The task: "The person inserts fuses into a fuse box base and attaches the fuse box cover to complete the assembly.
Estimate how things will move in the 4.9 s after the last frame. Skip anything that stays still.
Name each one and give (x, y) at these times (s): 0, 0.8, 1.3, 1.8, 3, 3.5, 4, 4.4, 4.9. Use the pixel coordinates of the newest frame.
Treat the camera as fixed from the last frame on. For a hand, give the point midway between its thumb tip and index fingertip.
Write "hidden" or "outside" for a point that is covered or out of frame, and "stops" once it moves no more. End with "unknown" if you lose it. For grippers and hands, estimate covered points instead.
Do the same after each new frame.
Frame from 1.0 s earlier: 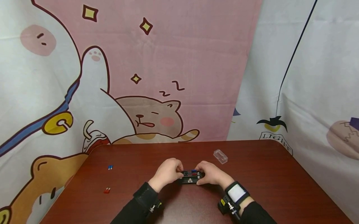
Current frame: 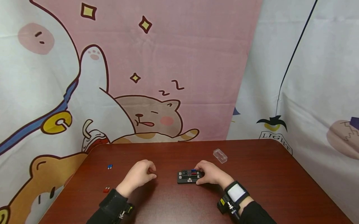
left hand: (153, 176) (129, 180) (114, 185) (104, 194) (104, 194) (105, 193) (103, 190) (103, 188) (112, 185)

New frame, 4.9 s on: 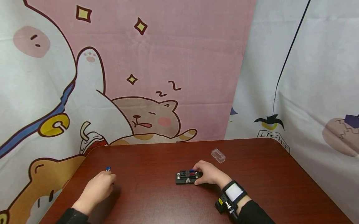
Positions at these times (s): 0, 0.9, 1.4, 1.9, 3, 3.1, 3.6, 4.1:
left hand: (110, 187) (135, 179) (149, 175) (159, 171) (177, 169) (178, 169) (184, 169) (185, 171)

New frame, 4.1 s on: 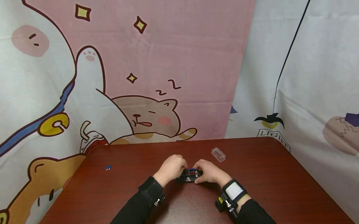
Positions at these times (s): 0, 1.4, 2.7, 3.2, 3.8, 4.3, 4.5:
left hand: (185, 170) (185, 171) (184, 171) (182, 169) (167, 166) (151, 165) (144, 164)

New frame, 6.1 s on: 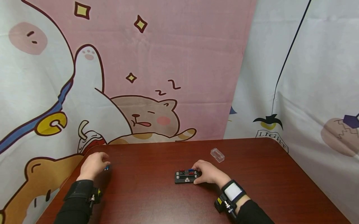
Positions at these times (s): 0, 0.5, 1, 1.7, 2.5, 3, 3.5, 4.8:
left hand: (105, 163) (103, 167) (104, 169) (103, 170) (102, 170) (103, 170) (105, 168) (145, 163)

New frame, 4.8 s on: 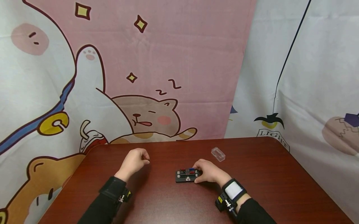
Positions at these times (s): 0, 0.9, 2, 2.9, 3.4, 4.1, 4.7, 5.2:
left hand: (146, 163) (169, 167) (184, 173) stops

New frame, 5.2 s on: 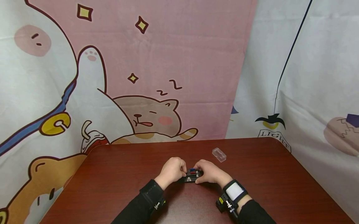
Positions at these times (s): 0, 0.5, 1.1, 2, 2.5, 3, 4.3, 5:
right hand: (194, 179) (194, 179) (194, 179) (194, 179) (194, 179) (194, 179) (206, 165) (219, 153)

